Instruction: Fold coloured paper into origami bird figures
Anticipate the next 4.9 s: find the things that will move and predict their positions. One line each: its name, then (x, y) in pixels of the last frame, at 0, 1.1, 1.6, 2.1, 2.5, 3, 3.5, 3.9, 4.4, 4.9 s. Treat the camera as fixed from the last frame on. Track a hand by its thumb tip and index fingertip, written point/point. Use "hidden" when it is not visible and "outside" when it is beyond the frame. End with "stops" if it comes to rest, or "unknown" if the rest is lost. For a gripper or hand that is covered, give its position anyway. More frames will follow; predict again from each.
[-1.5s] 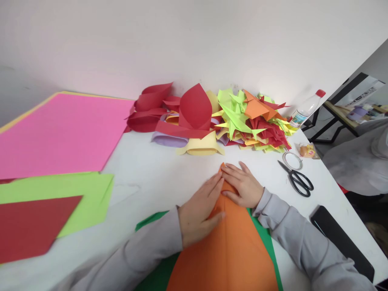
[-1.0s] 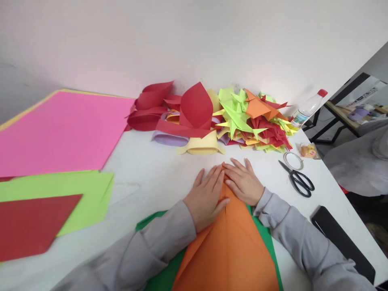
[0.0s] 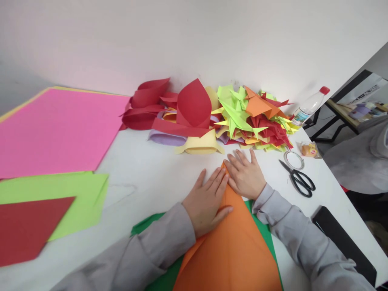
left hand: (231, 205)/(228, 177) (219, 195)/(227, 181) (222, 200)/(226, 179) (224, 203)/(227, 179) stops

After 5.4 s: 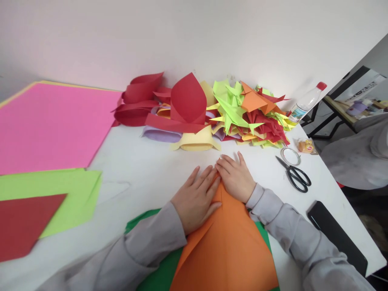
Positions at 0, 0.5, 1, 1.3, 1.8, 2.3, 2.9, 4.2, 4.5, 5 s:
left hand: (222, 200)/(220, 177) (222, 199)/(220, 180) (212, 209)/(213, 195) (206, 215)/(209, 202) unknown
right hand: (220, 174)/(214, 167) (220, 173)/(214, 167) (217, 174)/(215, 166) (220, 170)/(218, 162) (221, 169)/(218, 162) (221, 169)/(218, 162) (222, 170)/(218, 160) (223, 162)/(221, 155) stops

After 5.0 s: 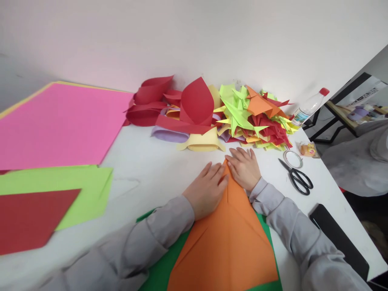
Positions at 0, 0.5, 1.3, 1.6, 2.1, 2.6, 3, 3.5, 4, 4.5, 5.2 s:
left hand: (220, 188)/(227, 177) (221, 189)/(226, 177) (230, 193)/(227, 176) (231, 195)/(227, 176) (230, 194)/(227, 176) (230, 195)/(228, 176) (231, 195)/(228, 175) (230, 195)/(226, 179) (228, 195)/(227, 176) (227, 195)/(226, 180) (179, 267)/(192, 262)
right hand: (229, 163)/(225, 157) (229, 163)/(226, 153) (229, 169)/(226, 156) (230, 170)/(227, 158) (235, 184)/(231, 174) (229, 172)/(227, 162) (226, 167)/(224, 158) (229, 164)/(225, 157) stops

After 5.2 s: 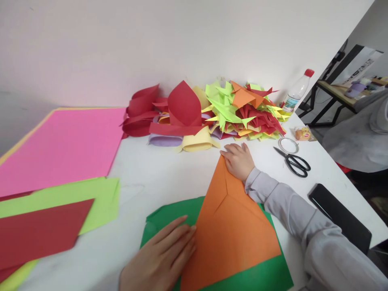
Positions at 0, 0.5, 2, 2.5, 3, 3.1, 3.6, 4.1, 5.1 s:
orange paper sheet: (232, 225) (231, 225) (230, 224) (230, 223) (226, 223) (226, 223) (227, 225) (230, 211) (225, 194)
left hand: (186, 251)/(198, 247) (202, 243)/(197, 259) (227, 174)/(227, 171) (227, 174)/(228, 172) (211, 169)/(222, 159) (212, 168)/(221, 159) (216, 171)/(217, 157) (221, 170)/(221, 155) (211, 212)/(229, 206)
right hand: (226, 158)/(219, 153) (226, 158)/(219, 153) (272, 233)/(260, 227) (243, 183)/(240, 173) (224, 186)/(232, 172) (223, 187)/(232, 176) (224, 187)/(234, 177) (229, 168)/(232, 164) (242, 207)/(227, 202)

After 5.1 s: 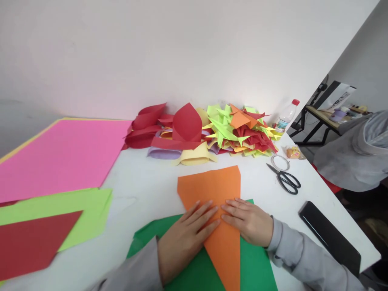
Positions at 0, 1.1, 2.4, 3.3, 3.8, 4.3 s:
orange paper sheet: (218, 210) (211, 195) (212, 198) (210, 194) stops
left hand: (203, 230)/(221, 223) (199, 210)/(198, 201) (203, 208)/(200, 212) (213, 219)/(206, 207) (208, 214)/(206, 208) (198, 210)/(200, 209)
right hand: (235, 225)/(220, 219) (230, 196)/(229, 187) (228, 200)/(229, 191) (230, 195)/(228, 187) (228, 195)/(225, 190) (228, 196)/(225, 190)

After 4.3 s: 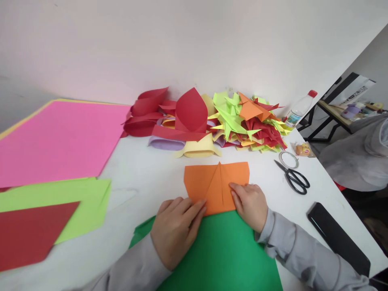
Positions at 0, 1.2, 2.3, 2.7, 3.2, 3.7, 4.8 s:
left hand: (202, 207)/(205, 204) (203, 203)/(202, 197) (231, 200)/(228, 181) (230, 201)/(229, 181) (229, 201)/(228, 181) (230, 201)/(228, 181) (235, 213)/(225, 179)
right hand: (234, 192)/(230, 185) (234, 191)/(231, 184) (234, 190)/(231, 184) (239, 191)/(236, 183) (248, 192)/(252, 181) (244, 210)/(241, 209) (233, 204)/(223, 197)

